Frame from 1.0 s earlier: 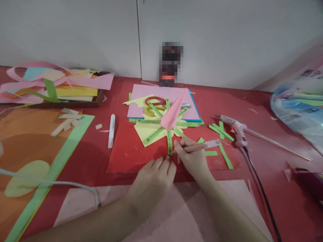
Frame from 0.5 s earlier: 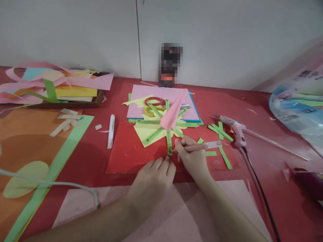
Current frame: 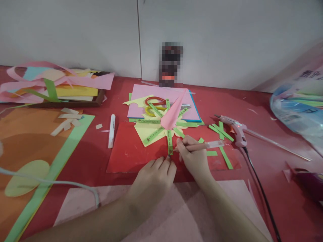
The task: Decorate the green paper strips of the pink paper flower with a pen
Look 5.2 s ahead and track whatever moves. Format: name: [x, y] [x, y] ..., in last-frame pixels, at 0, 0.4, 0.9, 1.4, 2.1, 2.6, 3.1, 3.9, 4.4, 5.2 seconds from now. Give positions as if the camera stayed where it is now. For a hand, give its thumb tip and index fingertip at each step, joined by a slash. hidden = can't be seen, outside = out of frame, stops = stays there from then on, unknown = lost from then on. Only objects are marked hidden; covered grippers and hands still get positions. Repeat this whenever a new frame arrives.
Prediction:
pink pen with clear cap: [198, 147] [198, 147] [198, 146] [200, 145] [199, 145] [204, 145] [223, 146] [199, 146] [198, 146] [203, 146]
right hand: [178, 141]/[183, 152] [177, 141]/[183, 152] [178, 141]/[184, 153] [179, 139]/[185, 151] [178, 139]/[184, 152] [182, 138]/[187, 151] [210, 126]/[202, 127] [176, 141]/[186, 152] [177, 141]/[185, 152] [180, 138]/[187, 149]

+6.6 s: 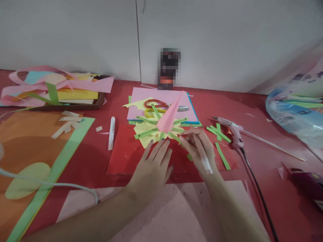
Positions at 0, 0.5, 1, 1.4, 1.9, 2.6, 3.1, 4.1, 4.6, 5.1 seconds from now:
pink pen with clear cap: [201, 152] [200, 159] [201, 152] [203, 147] [198, 153] [195, 150] stops
left hand: [172, 164]/[172, 150] [171, 163]/[167, 146] [171, 163]/[166, 144] [171, 162]/[167, 146] [171, 162]/[167, 145] [170, 161]/[167, 144] [170, 161]/[166, 142] [170, 161]/[168, 147] [169, 161]/[167, 145] [169, 160]/[166, 144]
right hand: [183, 139]/[186, 136] [176, 146]/[178, 141] unknown

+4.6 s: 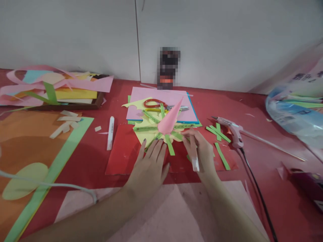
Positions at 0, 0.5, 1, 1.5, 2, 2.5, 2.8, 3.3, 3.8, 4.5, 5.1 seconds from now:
pink pen with clear cap: [194, 152] [193, 151] [216, 152] [195, 141] stops
left hand: [168, 161]/[167, 145] [168, 160]/[165, 144] [169, 163]/[169, 149] [170, 165]/[170, 154] [170, 164]/[170, 152] [170, 164]/[170, 153] stops
right hand: [184, 138]/[183, 136] [185, 139]/[184, 135] [199, 132]/[191, 134] [180, 132]/[180, 138] [176, 134]/[178, 139] [175, 135]/[176, 139] [176, 135]/[176, 142] [176, 135]/[177, 141] [177, 135]/[179, 142] stops

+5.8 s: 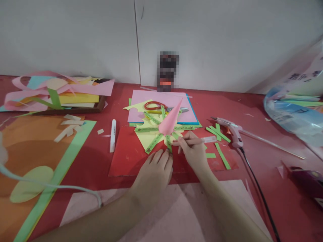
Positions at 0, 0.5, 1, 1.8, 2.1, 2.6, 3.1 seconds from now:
pink pen with clear cap: [194, 141] [200, 141] [207, 143] [198, 142] [192, 144] [193, 141] [192, 141]
left hand: [168, 166]/[172, 155] [171, 166]/[172, 153] [173, 167]/[171, 152] [174, 167]/[172, 151] stops
right hand: [179, 136]/[184, 144] [184, 134]/[184, 143] [192, 131]/[188, 136] [190, 134]/[191, 131] [184, 136]/[186, 133] stops

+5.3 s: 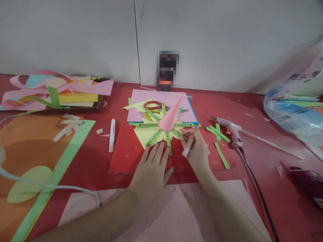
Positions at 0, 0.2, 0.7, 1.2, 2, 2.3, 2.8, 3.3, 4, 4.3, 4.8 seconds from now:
pink pen with clear cap: hidden [189, 143] [194, 144] [186, 148] [187, 148] [203, 147] [195, 143] stops

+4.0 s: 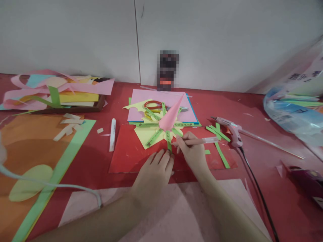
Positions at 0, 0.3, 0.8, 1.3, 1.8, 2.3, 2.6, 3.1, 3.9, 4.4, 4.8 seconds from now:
right hand: [177, 136]/[182, 145] [176, 136]/[181, 146] [178, 137]/[183, 146] [177, 137]/[183, 147] [178, 138]/[184, 148] [184, 136]/[183, 149] [177, 139]/[184, 151] [176, 141]/[182, 152] [176, 142]/[184, 153] stops

